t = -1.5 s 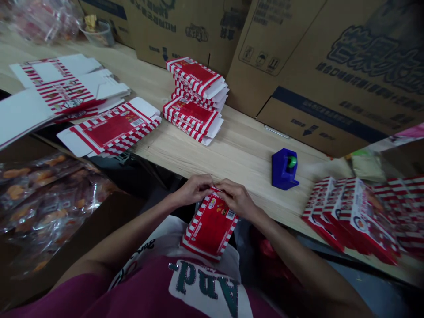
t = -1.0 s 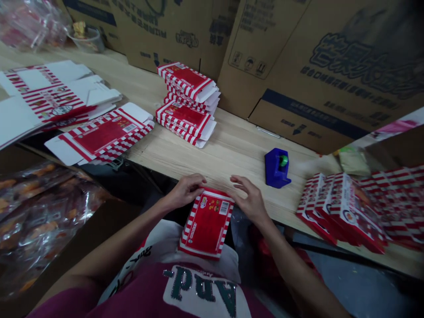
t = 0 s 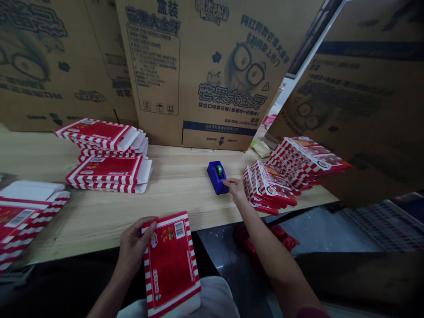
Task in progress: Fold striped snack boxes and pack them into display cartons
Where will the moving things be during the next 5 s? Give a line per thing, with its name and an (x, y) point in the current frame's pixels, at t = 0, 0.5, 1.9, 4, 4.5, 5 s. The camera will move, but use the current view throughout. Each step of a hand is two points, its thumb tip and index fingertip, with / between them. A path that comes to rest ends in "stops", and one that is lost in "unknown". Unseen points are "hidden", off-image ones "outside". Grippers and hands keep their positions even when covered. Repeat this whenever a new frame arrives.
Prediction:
red and white striped snack box: (171, 264) (158, 249) hidden (102, 161) stops
red and white striped snack box: (10, 225) (10, 225) (10, 225) (169, 235) (168, 245) (167, 255)
left hand: (157, 225)/(156, 221) (148, 207)/(147, 204) unknown
right hand: (223, 178)/(224, 182) (229, 192)/(229, 195) (144, 171)/(150, 173) unknown

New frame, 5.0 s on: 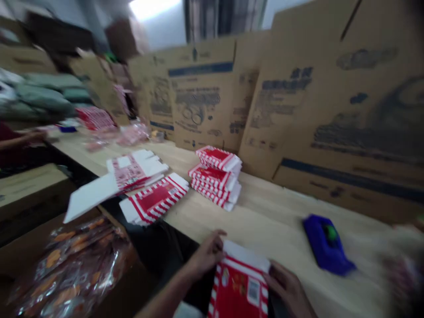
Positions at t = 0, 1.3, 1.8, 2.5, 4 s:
red and white striped snack box: (240, 290) outside outside (247, 279) (208, 173)
left hand: (230, 255)/(229, 241) (238, 262)/(235, 265) (240, 261)/(237, 257) (257, 234)/(251, 232) (187, 163)/(180, 162)
right hand: (264, 271)/(261, 267) (270, 287)/(267, 282) (349, 248)/(350, 257) (359, 276)/(356, 281) (233, 205)/(233, 209)

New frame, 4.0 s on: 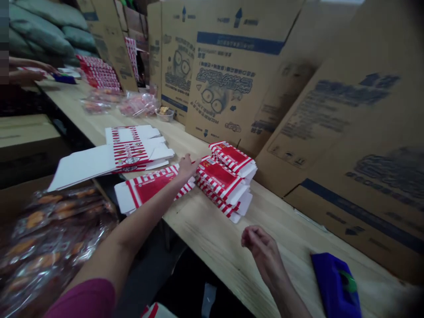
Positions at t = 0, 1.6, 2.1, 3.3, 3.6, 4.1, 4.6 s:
red and white striped snack box: (152, 188) (154, 183) (193, 237) outside outside outside outside
left hand: (197, 160)/(189, 156) (157, 196)/(154, 163) (192, 264)/(182, 209) (258, 308)/(257, 280) (252, 309)/(252, 286) (248, 299)/(249, 291) (256, 317)/(255, 308)
right hand: (248, 231)/(245, 232) (169, 161)/(172, 163) (201, 259)/(201, 238) outside outside outside outside

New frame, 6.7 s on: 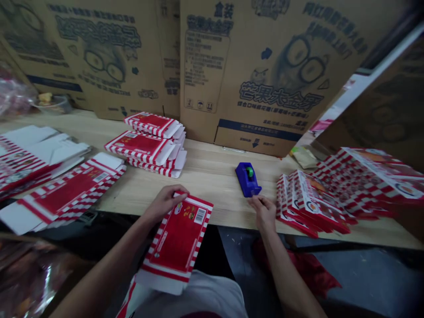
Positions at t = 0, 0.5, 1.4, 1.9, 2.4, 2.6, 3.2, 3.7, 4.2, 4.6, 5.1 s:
red and white striped snack box: (178, 240) (167, 254) (121, 138) (134, 140) stops
red and white striped snack box: (65, 193) (65, 193) (65, 193) (66, 190) (42, 184) (19, 186) (189, 212) (195, 223) (187, 253) (190, 260) (189, 264)
left hand: (189, 196)/(188, 197) (194, 207)/(193, 208) (88, 136)/(85, 130) (92, 197)/(70, 173) (59, 199)/(31, 167) (32, 205)/outside (194, 227)/(186, 200) (188, 204)/(188, 208) (176, 212)/(178, 195) (179, 215)/(183, 218) (182, 219)/(183, 219)
right hand: (251, 194)/(252, 197) (197, 214)/(206, 213) (130, 172)/(128, 143) (82, 171)/(87, 165) (56, 155)/(67, 159) (57, 182)/(83, 167) (200, 213)/(195, 200) (209, 211)/(207, 210) (206, 235)/(202, 224) (214, 219)/(213, 220) (215, 224)/(214, 225)

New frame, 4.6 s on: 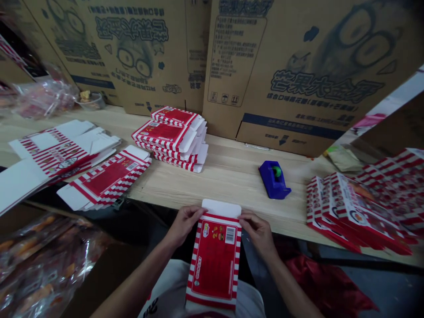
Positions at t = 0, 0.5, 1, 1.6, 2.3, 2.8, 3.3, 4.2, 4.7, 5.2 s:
red and white striped snack box: (215, 258) (215, 262) (219, 261) (215, 266) (217, 260) (216, 246) (200, 245) (190, 146) (166, 114) (168, 115)
left hand: (205, 211)/(208, 214) (207, 215)/(207, 216) (213, 215)/(213, 215) (214, 221)/(210, 221) (219, 217)/(215, 212) (217, 205)/(212, 201) (222, 210)/(219, 207) (126, 149)/(126, 141) (123, 183)/(108, 161) (127, 186)/(111, 163)
right hand: (239, 219)/(238, 220) (241, 225)/(239, 226) (239, 223)/(242, 218) (247, 230)/(243, 226) (288, 183)/(287, 187) (286, 197)/(286, 202) (224, 210)/(232, 210) (201, 135)/(200, 137) (167, 100)/(167, 99) (118, 157)/(124, 155)

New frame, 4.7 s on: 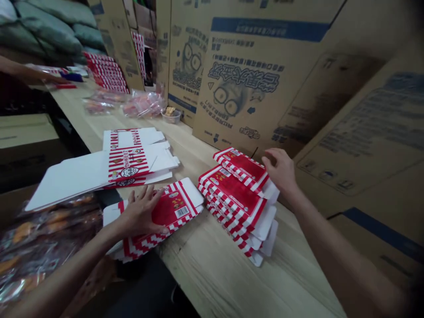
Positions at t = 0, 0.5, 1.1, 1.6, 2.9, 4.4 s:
red and white striped snack box: (159, 212) (154, 213) (172, 290) outside outside outside
left hand: (165, 229)/(163, 190) (166, 235)/(164, 193) outside/(150, 236) outside outside outside
right hand: (262, 159)/(260, 157) (175, 193)/(182, 193) outside/(193, 272) outside outside outside

